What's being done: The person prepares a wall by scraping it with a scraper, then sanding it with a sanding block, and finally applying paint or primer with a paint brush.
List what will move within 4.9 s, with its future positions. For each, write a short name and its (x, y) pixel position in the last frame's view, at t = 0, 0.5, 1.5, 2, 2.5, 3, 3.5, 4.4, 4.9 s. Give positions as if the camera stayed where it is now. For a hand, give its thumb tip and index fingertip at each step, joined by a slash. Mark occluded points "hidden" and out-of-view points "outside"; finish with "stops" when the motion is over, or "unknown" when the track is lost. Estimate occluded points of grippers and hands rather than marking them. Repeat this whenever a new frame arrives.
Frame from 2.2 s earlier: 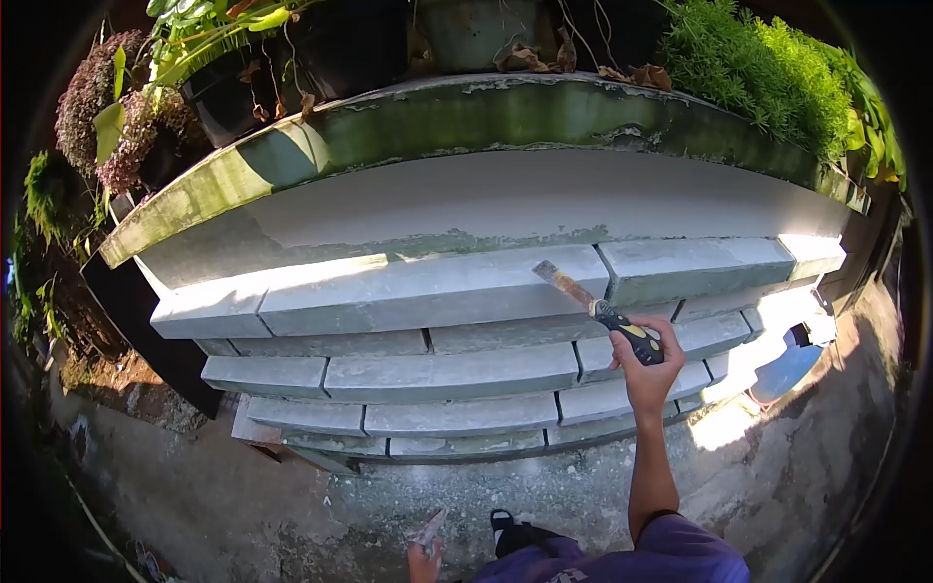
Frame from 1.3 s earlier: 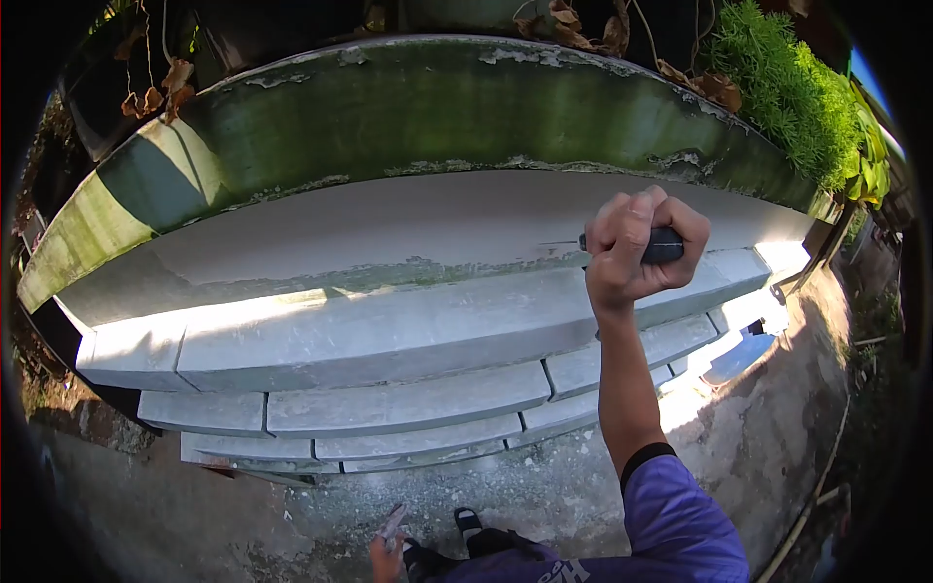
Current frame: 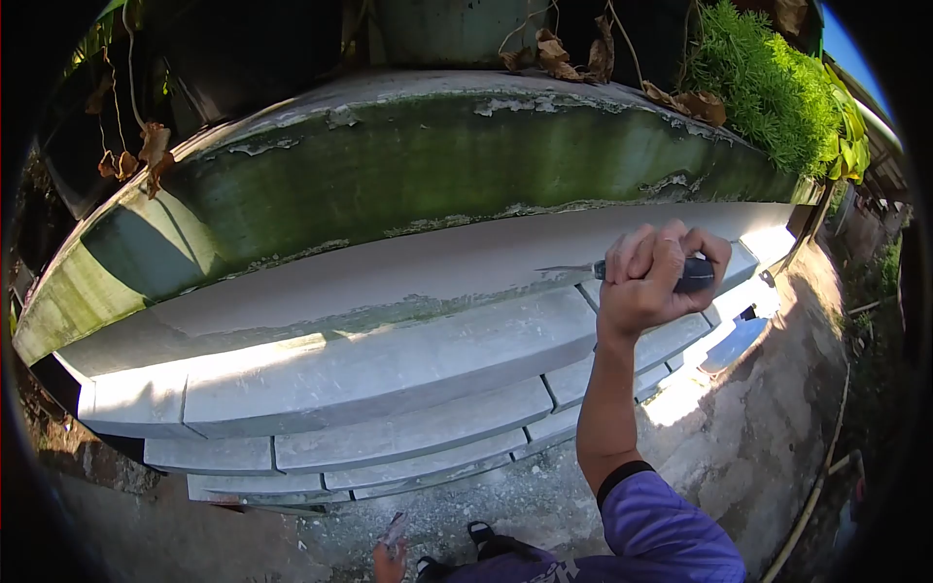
metal scraper with black and yellow handle: (615, 270) (607, 277) (616, 333) (585, 568) (644, 544) (690, 494) (714, 401) (621, 257) (605, 270)
dusty reddish sandpaper piece: (395, 531) (380, 531) (355, 551) (330, 545) (392, 385) (651, 364) (474, 547) (391, 554) (384, 548)
left hand: (404, 556)/(393, 541) (386, 557)/(379, 541) (366, 575)/(357, 558) (345, 561)/(342, 539) (442, 410)/(403, 373) (668, 394)/(662, 349) (497, 555)/(484, 538) (408, 576)/(404, 571) (399, 568)/(394, 566)
right hand: (647, 223)/(653, 248) (649, 244)/(654, 253) (640, 307)/(641, 315) (619, 565)/(618, 560) (672, 534)/(665, 532) (713, 472)/(708, 476) (749, 383)/(735, 387) (619, 217)/(620, 265) (600, 232)/(602, 276)

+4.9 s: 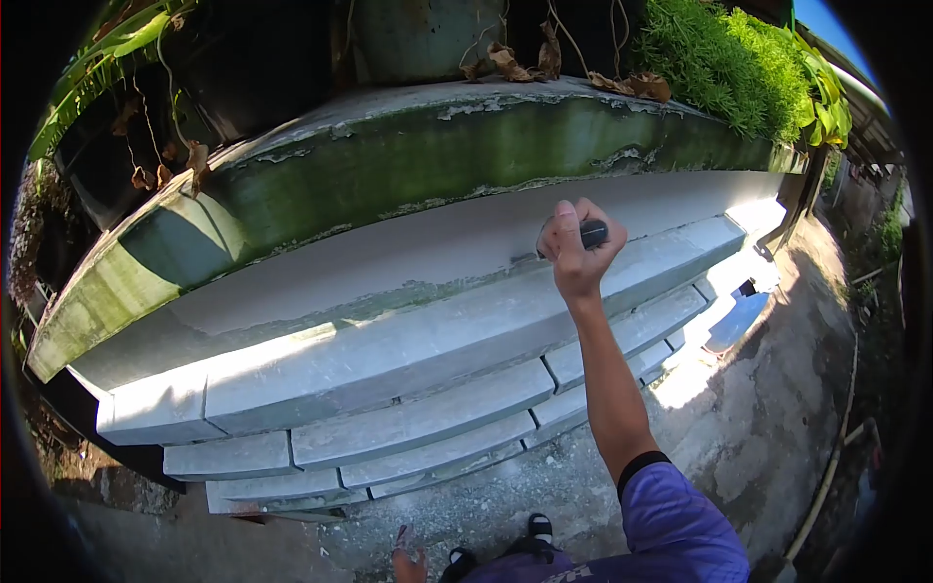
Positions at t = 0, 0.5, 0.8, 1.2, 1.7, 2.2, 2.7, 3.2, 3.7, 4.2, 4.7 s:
metal scraper with black and yellow handle: (571, 239) (564, 248) (582, 255) (568, 243) (555, 241) (551, 251) (532, 249) (529, 276) (604, 370) (655, 453) (700, 445)
dusty reddish sandpaper piece: (402, 539) (390, 538) (389, 537) (400, 536) (408, 549) (409, 559) (393, 563) (380, 557) (318, 516) (344, 368) (590, 284)
left hand: (418, 559)/(413, 557) (406, 551)/(400, 551) (403, 548)/(397, 548) (415, 553)/(408, 559) (424, 566)/(422, 569) (431, 572)/(427, 577) (417, 575)/(406, 569) (397, 573)/(386, 563) (339, 528)/(322, 504) (395, 380)/(349, 354) (634, 297)/(592, 274)
right hand: (563, 206)/(571, 244) (552, 211)/(560, 253) (562, 210)/(572, 256) (549, 205)/(562, 250) (540, 208)/(551, 251) (542, 211)/(550, 257) (524, 202)/(534, 251) (511, 247)/(524, 282) (600, 410)/(616, 394) (667, 470)/(670, 461) (713, 456)/(714, 450)

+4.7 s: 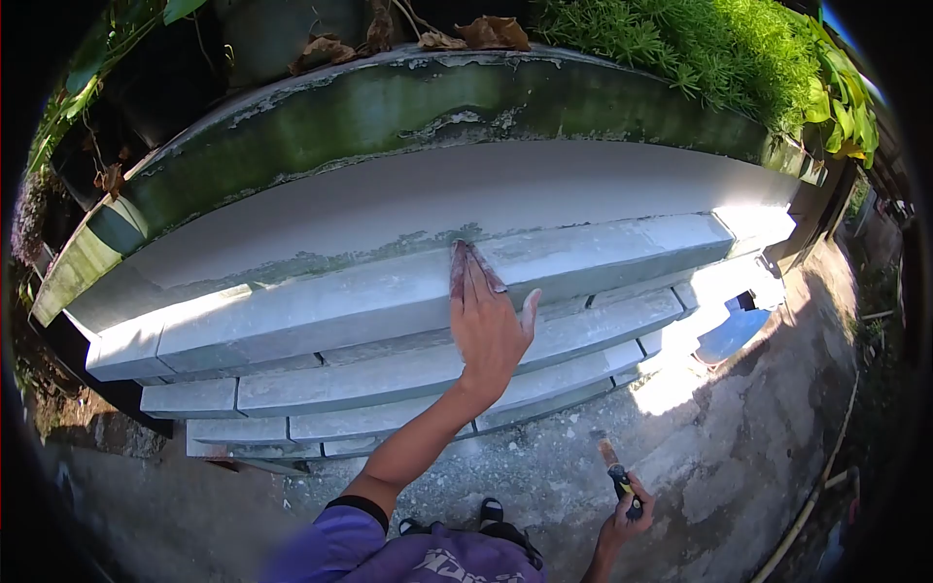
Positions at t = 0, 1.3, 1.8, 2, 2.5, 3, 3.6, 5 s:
metal scraper with black and yellow handle: (618, 475) (593, 470) (569, 509) (632, 420) (539, 232) (525, 217) (520, 229) (535, 203)
dusty reddish sandpaper piece: (474, 270) (479, 498) (441, 567) outside (452, 553) (490, 514) (474, 525) (473, 540)
left hand: (530, 291)/(478, 259) (487, 521)/(483, 498) outside/(445, 579) outside (473, 570)/(455, 564) (508, 521)/(496, 516) (490, 532)/(479, 524) (493, 556)/(476, 548)
right hand: (630, 492)/(634, 485) (613, 479)/(603, 478) (592, 511)/(575, 517) (648, 437)/(637, 434) (545, 232)/(557, 220) (532, 215)/(544, 203) stops

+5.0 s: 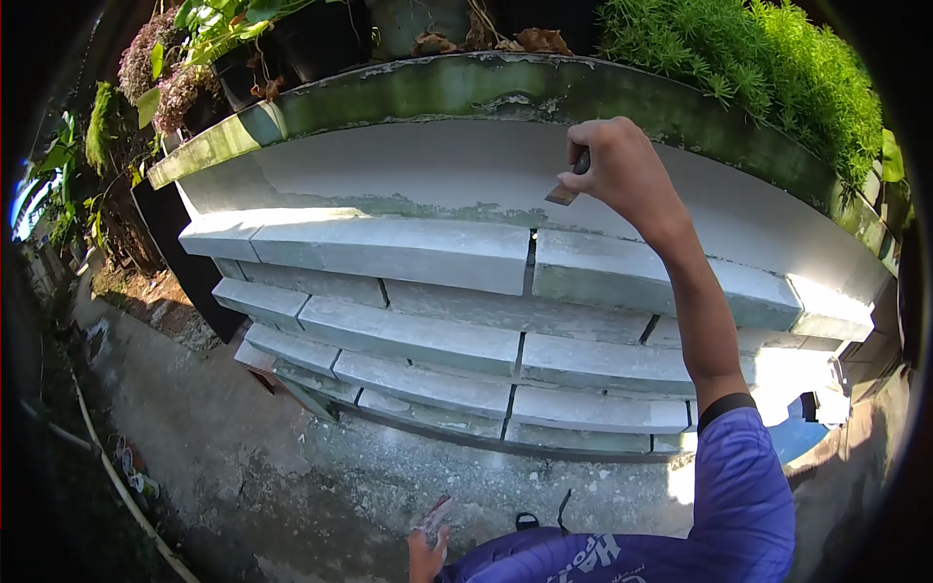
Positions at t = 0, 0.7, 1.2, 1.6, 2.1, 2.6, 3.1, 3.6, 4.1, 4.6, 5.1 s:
metal scraper with black and yellow handle: (571, 179) (638, 295) (706, 393) (707, 396) (693, 390) (603, 438) (456, 452) (477, 405) (425, 211) (411, 215) (380, 337)
dusty reddish sandpaper piece: (434, 516) (432, 510) (588, 308) (535, 241) (494, 242) hidden hidden hidden hidden hidden hidden
left hand: (443, 539)/(433, 525) (444, 538)/(434, 519) (610, 359)/(601, 309) (562, 274)/(539, 239) (537, 270)/(507, 230) (413, 490)/(396, 485) (387, 527)/(379, 525) (395, 518)/(389, 514) (395, 517)/(390, 515) (388, 510)/(386, 508) (375, 521)/(375, 519)
right hand: (567, 187)/(579, 176) (646, 320)/(661, 311) (711, 412)/(721, 408) (715, 413)/(724, 408) (697, 405)/(706, 398) (619, 440)/(621, 425) (489, 455)/(469, 459) (485, 425)/(488, 403) (432, 221)/(440, 209) (413, 221)/(420, 214) (391, 351)/(397, 337)

